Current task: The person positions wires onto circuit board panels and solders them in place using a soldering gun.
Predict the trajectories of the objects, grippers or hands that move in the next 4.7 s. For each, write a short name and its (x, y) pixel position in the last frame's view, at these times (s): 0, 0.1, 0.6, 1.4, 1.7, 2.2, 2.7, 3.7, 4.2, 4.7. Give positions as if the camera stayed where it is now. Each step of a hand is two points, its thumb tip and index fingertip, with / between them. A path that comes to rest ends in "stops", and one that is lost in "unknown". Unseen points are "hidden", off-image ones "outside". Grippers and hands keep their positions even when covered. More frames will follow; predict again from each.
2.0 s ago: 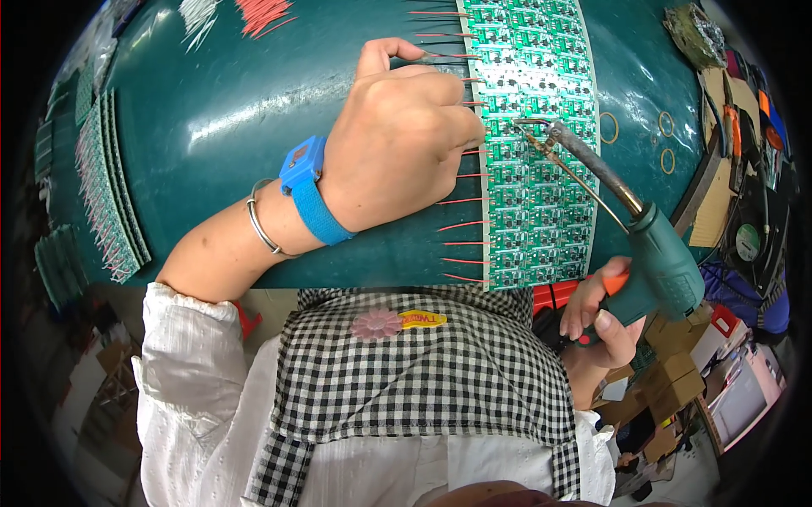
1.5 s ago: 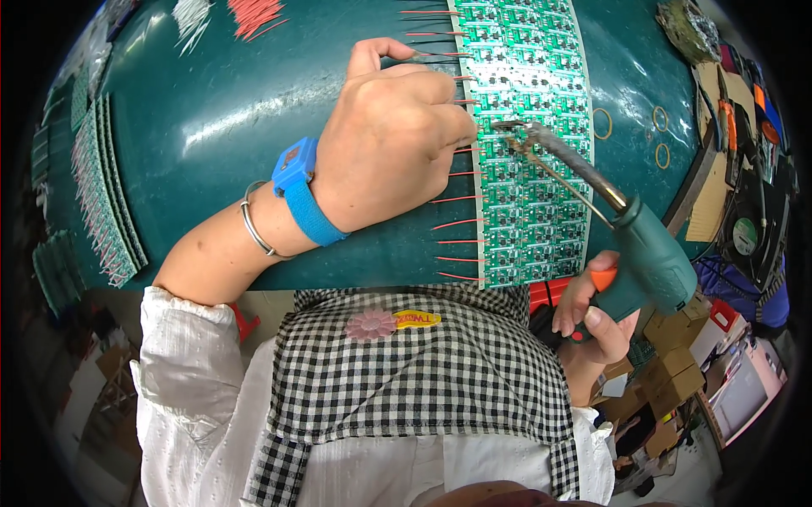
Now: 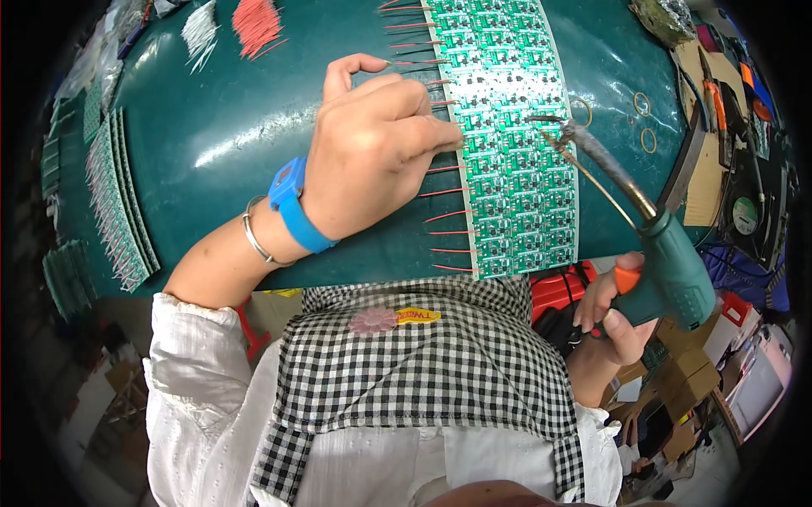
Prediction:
green soldering gun: (669, 252) (655, 249) (622, 228) (644, 227) (639, 226) (650, 235) (633, 252) (633, 243) (642, 240) (644, 245)
left hand: (432, 137)/(452, 137) (437, 131)/(454, 131) (437, 127)/(456, 129) (438, 126)/(457, 128) (438, 126)/(455, 129) (437, 127)/(454, 131) (436, 151)/(460, 154) stops
right hand: (616, 315)/(624, 247) (603, 314)/(609, 249) (578, 295)/(586, 252) (590, 296)/(593, 239) (591, 296)/(593, 233) (601, 303)/(603, 238) (586, 318)/(589, 262) (589, 311)/(587, 257) (599, 310)/(595, 249) (602, 312)/(597, 247)

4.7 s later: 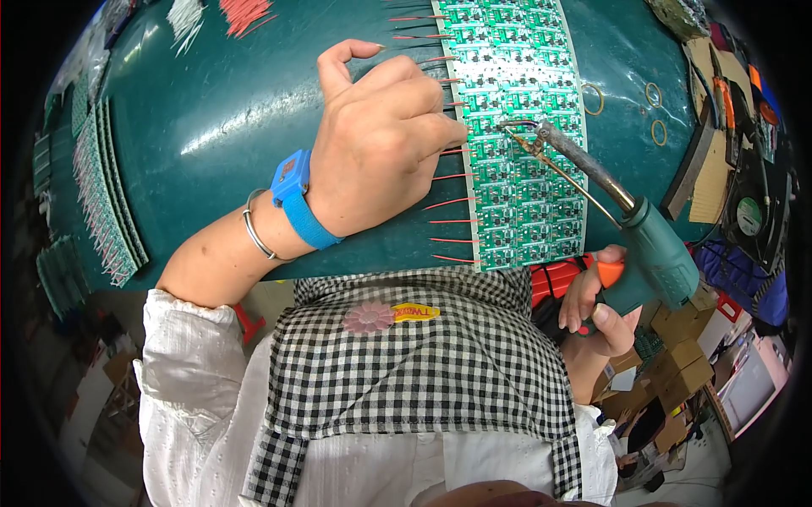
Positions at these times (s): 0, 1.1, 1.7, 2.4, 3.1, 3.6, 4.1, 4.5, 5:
green soldering gun: (652, 241) (628, 251) (638, 254) (765, 171) (726, 151) (723, 163) (723, 150) (730, 167) (716, 213)
thin black wires: hidden hidden hidden hidden outside outside outside (369, 37) (401, 71)
left hand: (434, 130)/(459, 136) (436, 153)/(462, 157) (440, 156)/(461, 159) (399, 141)/(405, 141) outside outside outside (356, 34)/(355, 33) (397, 75)/(411, 62)
right hand: (606, 310)/(603, 241) (586, 318)/(587, 272) (595, 320)/(593, 258) (732, 188)/(734, 135) (693, 161)/(699, 123) (690, 169)/(694, 127) (690, 163)/(695, 124) (697, 180)/(703, 136) (654, 248)/(681, 178)

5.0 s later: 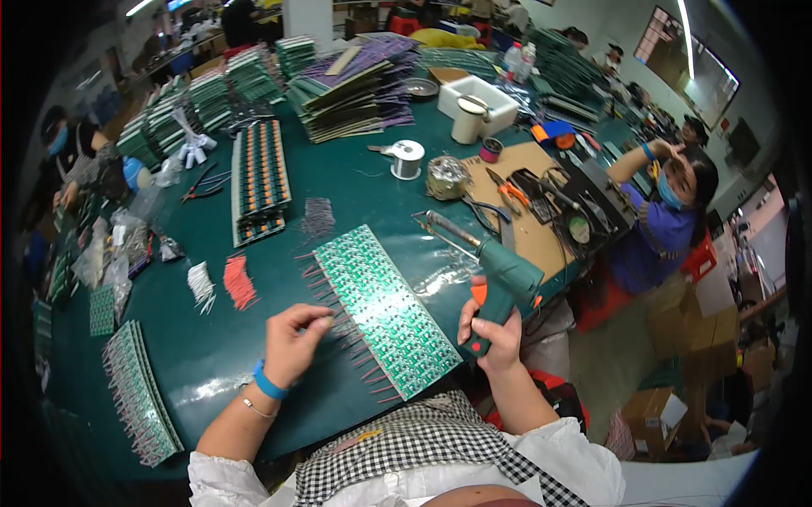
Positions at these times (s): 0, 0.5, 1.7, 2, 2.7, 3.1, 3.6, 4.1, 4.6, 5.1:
green soldering gun: (504, 273) (447, 327) (499, 354) (495, 352) (498, 350) (497, 350) (501, 345) (506, 342) (513, 352) (506, 361)
thin black wires: (329, 318) (406, 357) hidden hidden hidden hidden hidden hidden hidden hidden
left hand: (327, 320)/(331, 312) (403, 359)/(410, 360) (365, 363)/(378, 353) (367, 362)/(378, 353) (367, 361)/(378, 353) (365, 363)/(378, 354) (367, 360)/(379, 353) (370, 360)/(374, 354) (373, 369)/(380, 362) (376, 373)/(382, 367)
right hand: (477, 322)/(476, 279) (428, 379)/(410, 341) (494, 403)/(483, 373) (491, 402)/(482, 379) (496, 400)/(485, 377) (494, 400)/(487, 380) (500, 395)/(480, 364) (503, 394)/(483, 362) (512, 401)/(493, 372) (503, 409)/(489, 383)

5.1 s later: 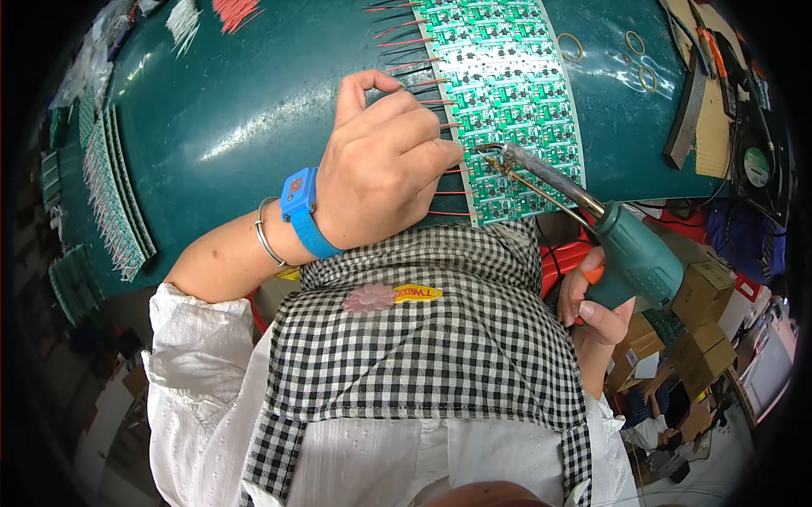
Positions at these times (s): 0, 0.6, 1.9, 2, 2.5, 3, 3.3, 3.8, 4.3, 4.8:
green soldering gun: (627, 243) (641, 243) (633, 241) (631, 240) (646, 241) (644, 241) (635, 244) (645, 237) (779, 159) (732, 126)
right hand: (587, 309)/(586, 252) (598, 308)/(598, 246) (594, 304)/(593, 252) (591, 306)/(592, 254) (601, 309)/(602, 251) (596, 303)/(597, 242) (595, 309)/(593, 249) (606, 305)/(601, 241) (744, 174)/(746, 116) (693, 157)/(695, 106)

